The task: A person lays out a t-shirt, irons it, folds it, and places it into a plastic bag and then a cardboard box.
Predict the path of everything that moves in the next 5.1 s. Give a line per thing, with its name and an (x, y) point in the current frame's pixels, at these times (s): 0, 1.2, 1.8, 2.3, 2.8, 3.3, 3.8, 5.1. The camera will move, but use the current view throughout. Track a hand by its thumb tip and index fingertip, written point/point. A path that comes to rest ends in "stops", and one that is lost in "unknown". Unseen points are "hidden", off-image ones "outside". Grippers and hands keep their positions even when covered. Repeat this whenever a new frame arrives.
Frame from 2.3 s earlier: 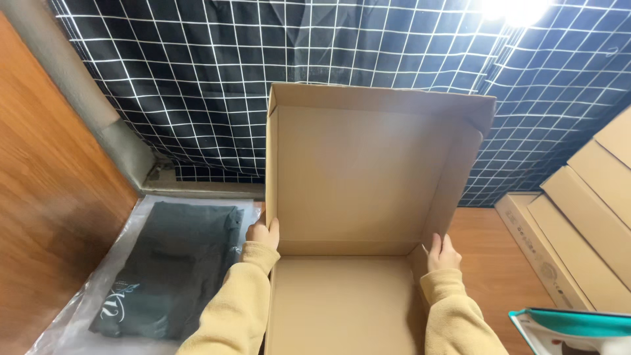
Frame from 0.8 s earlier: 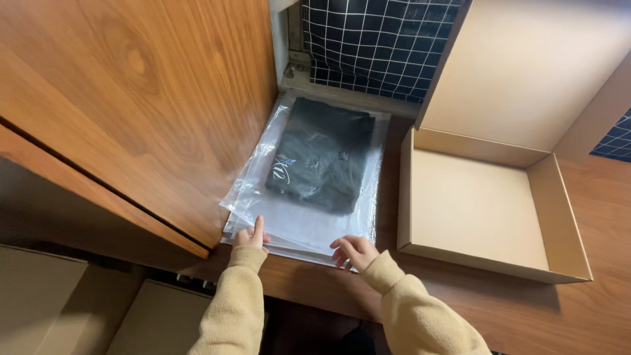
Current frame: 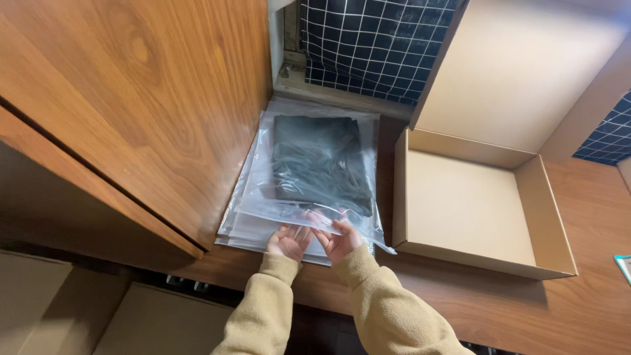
folded dark t-shirt in a clear plastic bag: (317, 170) (476, 217) (489, 205) (474, 203) (467, 200) (460, 200) (456, 203) (450, 207)
left hand: (290, 236)/(290, 229) (353, 166)/(405, 170) (416, 208)/(402, 179) (407, 211)/(412, 180) (498, 265)/(514, 250) (510, 267)/(542, 262) (517, 274)/(503, 276) (407, 132)/(396, 112)
right hand: (334, 223)/(328, 224) (630, 233)/(607, 229) (586, 197)/(578, 196) (554, 200)/(556, 190) (517, 189)/(515, 180) (489, 205)/(486, 182) (487, 194)/(476, 176) (583, 144)/(599, 131)

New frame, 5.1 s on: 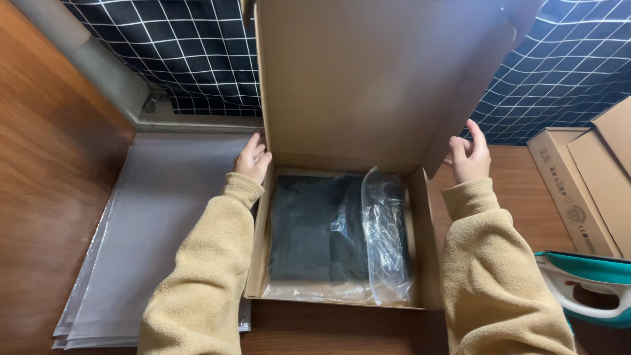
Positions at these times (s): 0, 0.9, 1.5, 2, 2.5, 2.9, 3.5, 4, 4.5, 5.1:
cardboard box with hinged lid: (350, 168) (355, 211) (349, 218) (342, 223) (347, 234) (366, 242) (377, 258) (373, 242) (373, 245) (370, 268)
left hand: (270, 159)/(258, 138) (258, 201)/(265, 193) (254, 226)/(255, 223) (261, 257)/(252, 250) (258, 260)/(256, 256) (227, 236)/(244, 219) (186, 241)/(210, 202) (200, 216)/(222, 171) (208, 218)/(209, 165) (175, 228)/(218, 172)
right hand: (455, 144)/(470, 126) (455, 327)/(445, 310) (444, 282)/(474, 259) (413, 302)/(440, 277) (444, 303)/(454, 280) (518, 308)/(513, 272) (595, 230)/(575, 245) (605, 210)/(566, 233) (611, 233)/(572, 190) outside/(571, 219)

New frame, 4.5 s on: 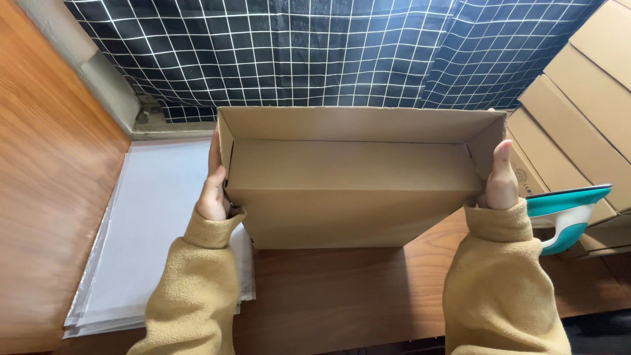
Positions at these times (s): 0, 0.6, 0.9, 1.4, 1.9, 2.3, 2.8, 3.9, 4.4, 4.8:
cardboard box with hinged lid: (353, 182) (352, 192) (351, 190) (350, 191) (350, 193) (338, 203) (324, 220) outside outside outside
left hand: (222, 172)/(218, 135) (200, 174)/(226, 140) (232, 181)/(233, 159) (242, 195)/(224, 149) (243, 205)/(238, 186) (264, 232)/(249, 229) (251, 281)/(239, 262) outside outside outside
right hand: (513, 147)/(493, 133) (528, 170)/(489, 144) (499, 170)/(482, 173) (480, 185)/(468, 158) (462, 215)/(463, 186) (432, 235)/(422, 232) (415, 261)/(414, 244) outside outside outside

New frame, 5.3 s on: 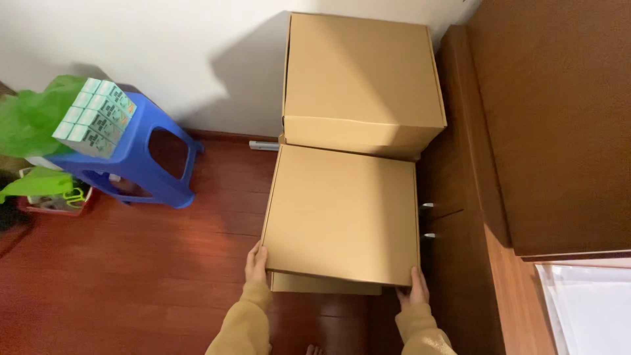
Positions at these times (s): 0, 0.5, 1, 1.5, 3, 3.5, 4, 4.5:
left hand: (265, 253)/(262, 248) (267, 258)/(261, 247) (277, 238)/(276, 222) (237, 210)/(244, 182) outside outside outside unknown
right hand: (414, 273)/(416, 270) (407, 267)/(414, 264) (430, 279)/(420, 269) (549, 278)/(530, 253) outside outside unknown

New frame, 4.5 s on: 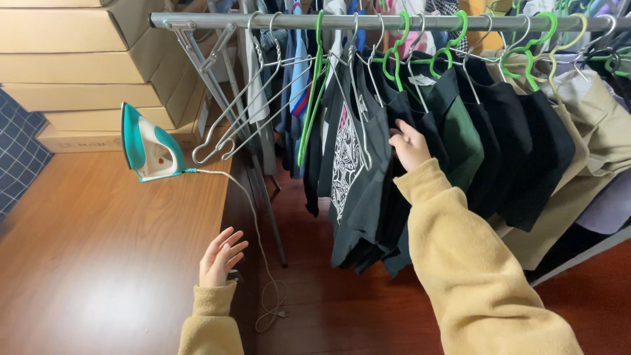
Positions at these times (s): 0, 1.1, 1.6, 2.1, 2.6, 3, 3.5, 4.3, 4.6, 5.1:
black t-shirt with white and pink print: (357, 179) (400, 225) (392, 297) (358, 319) (323, 290) (335, 266) (334, 287) (254, 305) (256, 301) (254, 279)
white wire hanger: (373, 77) (437, 145) (402, 244) (357, 248) (340, 230) (331, 237) (325, 220) (316, 245) (309, 241) (344, 230)
left hand: (229, 252)/(232, 236) (292, 243)/(298, 227) (323, 237)/(318, 213) (300, 252)/(292, 247) (279, 252)/(268, 250) (287, 256)/(276, 254) (284, 246)/(280, 242) (283, 251)/(274, 247) (261, 254)/(239, 238) (188, 252)/(192, 268)
right hand: (393, 144)/(395, 130) (458, 210)/(447, 197) (452, 290)/(441, 285) (418, 258)/(411, 250) (392, 214)/(401, 199) (421, 205)/(416, 196) (407, 219)/(395, 201) (371, 232)/(374, 244) (363, 236)/(365, 250) (394, 231)/(394, 244)

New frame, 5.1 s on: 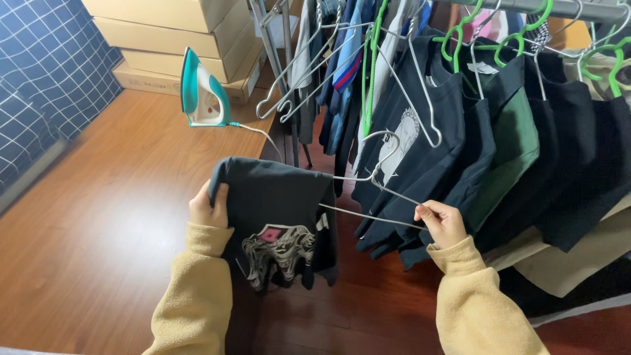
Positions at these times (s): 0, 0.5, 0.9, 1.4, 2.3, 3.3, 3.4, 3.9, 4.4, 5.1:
black t-shirt with white and pink print: (276, 225) (227, 246) (225, 250) (219, 255) (209, 253) (218, 252) (219, 253) (238, 243) (278, 237) (283, 230)
white wire hanger: (370, 195) (343, 204) (274, 200) (259, 113) (214, 62) (292, 61) (295, 59) (305, 51) stops
left hand: (225, 184)/(225, 199) (177, 190)/(187, 205) (172, 203)/(182, 218) (171, 207)/(180, 221) (163, 214)/(172, 226) (181, 209)/(190, 218) (183, 208)/(192, 218) (225, 184)/(225, 182) (273, 194)/(263, 198) (275, 137)/(277, 139)
right hand: (420, 210)/(417, 223) (409, 240)/(403, 249) (327, 223)/(322, 234) (275, 147)/(270, 151) (214, 99)/(212, 105) (290, 73)/(281, 70) (293, 75)/(287, 74) (285, 134)/(291, 103) (295, 180)/(294, 189) (324, 248)/(323, 220)

